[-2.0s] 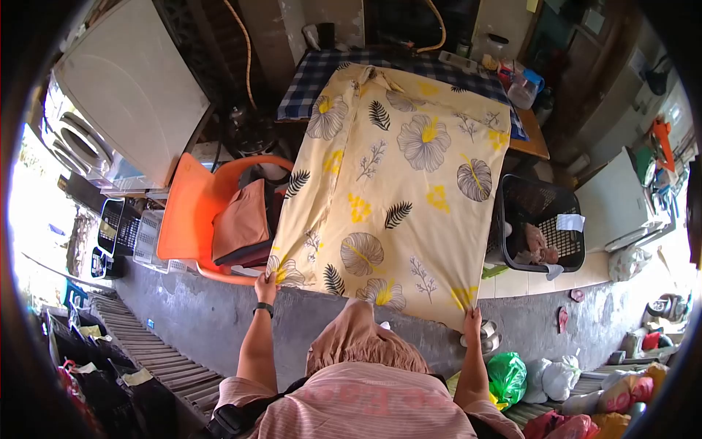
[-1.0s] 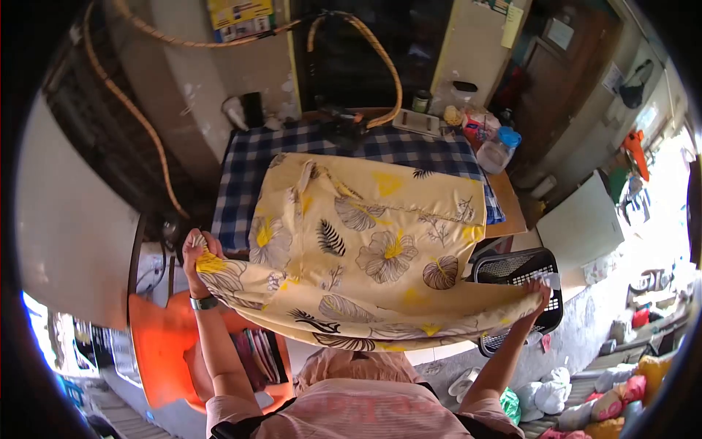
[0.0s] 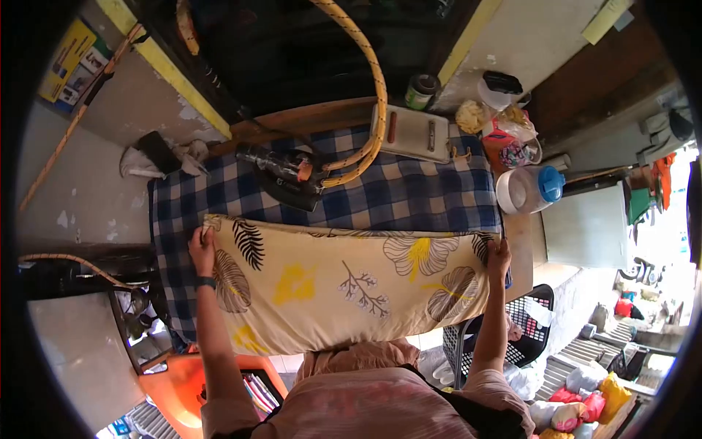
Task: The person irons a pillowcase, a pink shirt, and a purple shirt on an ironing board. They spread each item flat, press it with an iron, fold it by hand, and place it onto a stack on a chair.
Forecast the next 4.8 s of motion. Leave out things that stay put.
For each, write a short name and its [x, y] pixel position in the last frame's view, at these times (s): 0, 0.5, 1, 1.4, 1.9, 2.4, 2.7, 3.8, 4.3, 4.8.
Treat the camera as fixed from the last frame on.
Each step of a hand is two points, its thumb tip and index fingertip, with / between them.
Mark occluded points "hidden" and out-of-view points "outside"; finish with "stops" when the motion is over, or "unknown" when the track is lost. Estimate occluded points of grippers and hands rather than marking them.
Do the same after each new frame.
yellow leaf-print pillowcase: [346, 285] [321, 308] [165, 411] [302, 300] [319, 277] [317, 274] [320, 271] [331, 266] [320, 262] [284, 279]
black steam iron with hose: [285, 178] [285, 178] [285, 178] [285, 178] [285, 178] [285, 178] [285, 178] [285, 178] [285, 178] [276, 165]
left hand: [209, 227]/[205, 226] [140, 275]/[146, 269] unknown
right hand: [489, 240]/[493, 240] [548, 270]/[548, 260] unknown

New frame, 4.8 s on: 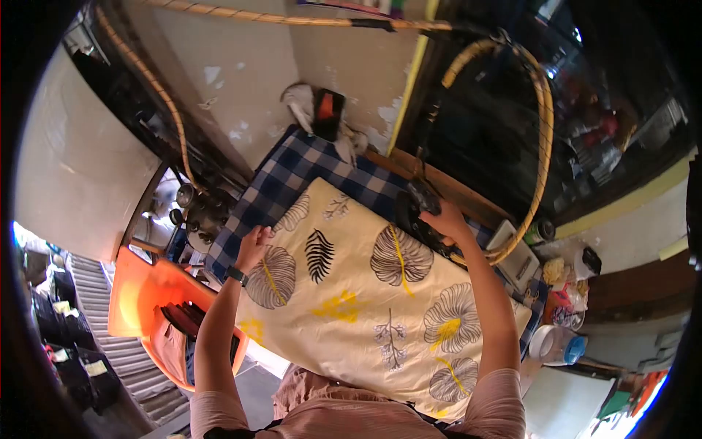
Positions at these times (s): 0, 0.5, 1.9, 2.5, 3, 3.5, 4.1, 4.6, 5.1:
yellow leaf-print pillowcase: [367, 302] [360, 291] [380, 300] [376, 293] [383, 297] [382, 295] [379, 287] [382, 298] [374, 290]
black steam iron with hose: [422, 214] [394, 188] [404, 269] [463, 323] [383, 249] [505, 345] [346, 312] [411, 357] [465, 369]
left hand: [269, 224]/[265, 228] [317, 182]/[318, 190] [229, 298]/[228, 289] [231, 293]/[233, 291] [238, 292]/[235, 289] [233, 306]/[242, 298] [231, 317]/[235, 308] stops
right hand: [424, 210]/[431, 199] [395, 189]/[411, 171] [408, 254]/[413, 265] [470, 306]/[472, 311] [384, 233]/[396, 238] [520, 330]/[517, 336] [344, 308]/[351, 308] [412, 356]/[419, 360] [474, 360]/[476, 360]

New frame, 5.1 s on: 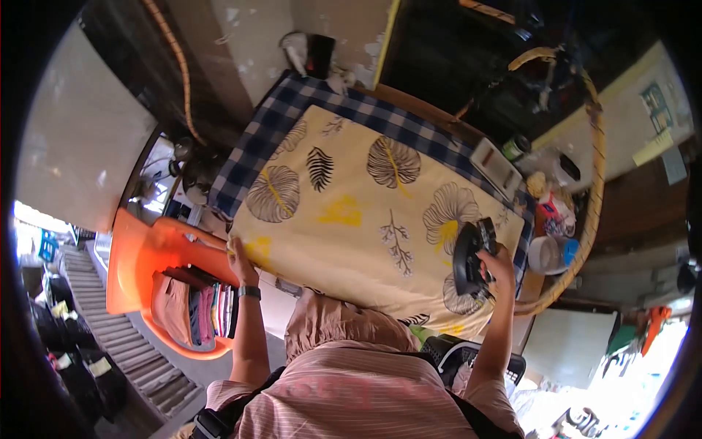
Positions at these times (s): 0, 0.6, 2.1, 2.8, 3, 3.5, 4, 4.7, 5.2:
yellow leaf-print pillowcase: [371, 219] [373, 221] [374, 243] [374, 243] [371, 245] [368, 239] [379, 214] [377, 196] [370, 201]
black steam iron with hose: [474, 258] [336, 235] [433, 181] [425, 125] [431, 115] [431, 115] [431, 115] [431, 115] [421, 113]
left hand: [235, 238]/[237, 232] [230, 238]/[232, 237] [268, 182]/[255, 175] [295, 129]/[293, 132] [312, 112]/[309, 117] [297, 92]/[296, 91] [274, 121]/[267, 111] [244, 227]/[246, 230] [226, 245]/[231, 239]
right hand: [480, 247]/[482, 249] [339, 235]/[336, 220] [438, 185]/[441, 174] [428, 120]/[429, 115] [439, 109]/[444, 100] [526, 222]/[532, 223] [517, 216]/[530, 217] [472, 173]/[479, 156] [413, 115]/[422, 113]

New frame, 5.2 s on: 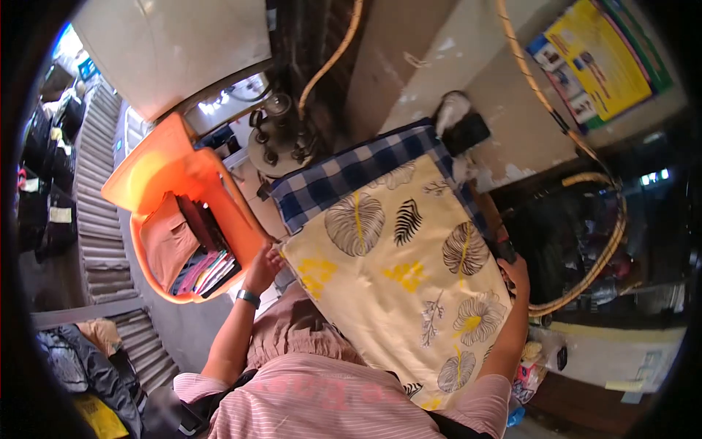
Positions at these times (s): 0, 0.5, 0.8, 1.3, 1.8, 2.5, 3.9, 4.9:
yellow leaf-print pillowcase: [406, 280] [404, 283] [404, 283] [404, 283] [410, 288] [416, 291] [400, 282] [377, 287]
black steam iron with hose: [505, 258] [457, 206] [312, 263] [386, 267] [368, 345] [408, 389] [479, 377] [479, 377]
left hand: [266, 246]/[273, 241] [236, 286]/[241, 278] [224, 296]/[226, 287] [275, 255]/[285, 254] [298, 246]/[296, 241] [306, 260]/[309, 244] [286, 227]/[294, 224] [298, 146]/[291, 134]
right hand: [499, 256]/[505, 257] [460, 216]/[475, 193] [300, 272]/[309, 256] [384, 262]/[397, 253] [370, 352]/[382, 342] [422, 401]/[435, 392] [432, 399]/[435, 406] [482, 393]/[484, 386]

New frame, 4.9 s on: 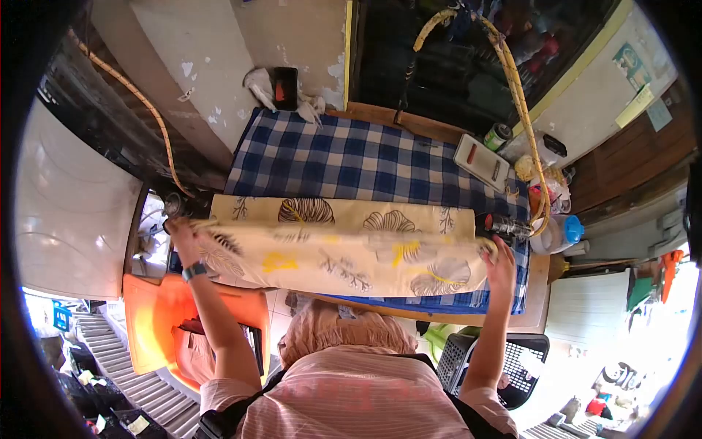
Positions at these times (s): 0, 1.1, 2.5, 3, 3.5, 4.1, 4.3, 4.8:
yellow leaf-print pillowcase: [342, 247] [335, 222] [329, 234] stops
black steam iron with hose: [500, 228] [500, 228] [495, 232] [495, 224] [323, 209] [228, 225] [238, 260] [289, 232]
left hand: [184, 214]/[177, 211] [183, 203]/[181, 196] [491, 404]/[567, 344] outside [145, 262]/[149, 253] [182, 244]/[191, 243] [196, 227]/[202, 225] [198, 222]/[201, 225]
right hand: [498, 241]/[495, 234] [506, 229]/[499, 214] [499, 234]/[497, 209] [483, 217]/[491, 218] [286, 202]/[297, 192] [195, 221]/[210, 217] [213, 260]/[217, 239] [262, 226]/[274, 219]

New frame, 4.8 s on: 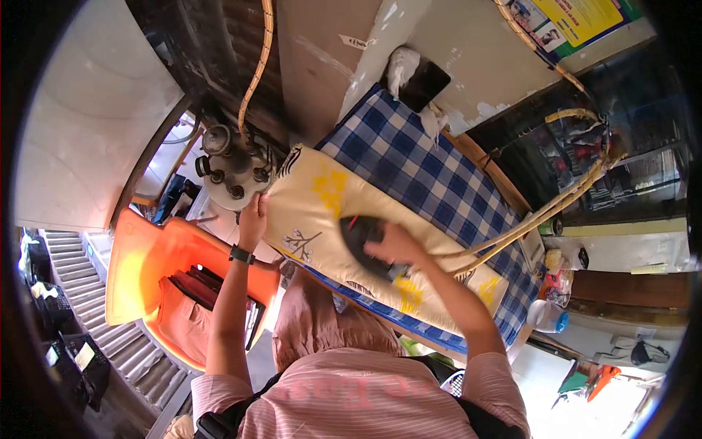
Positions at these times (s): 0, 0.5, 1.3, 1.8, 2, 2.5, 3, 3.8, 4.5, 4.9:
yellow leaf-print pillowcase: [378, 241] [378, 241] [378, 241] [378, 241] [385, 233] [374, 230] [343, 215] [375, 242] stops
black steam iron with hose: [373, 247] [448, 269] [441, 327] [515, 309] [512, 302] [512, 302] [512, 302] [512, 308] [532, 327] [532, 327]
left hand: [264, 193]/[264, 196] [238, 220]/[236, 219] [303, 291]/[292, 278] [366, 300]/[361, 290] [440, 317]/[439, 301] [446, 341]/[444, 309] [414, 311]/[420, 305] [435, 290]/[426, 275] [436, 303]/[419, 302] [439, 300]/[431, 298]
right hand: [368, 246]/[376, 237] [455, 259]/[461, 265] [442, 331]/[448, 322] [528, 305]/[538, 307] [480, 316]/[489, 319] [497, 301]/[499, 287] [450, 234]/[453, 231] [517, 317]/[527, 299] [487, 276]/[485, 277] [454, 348]/[462, 331]

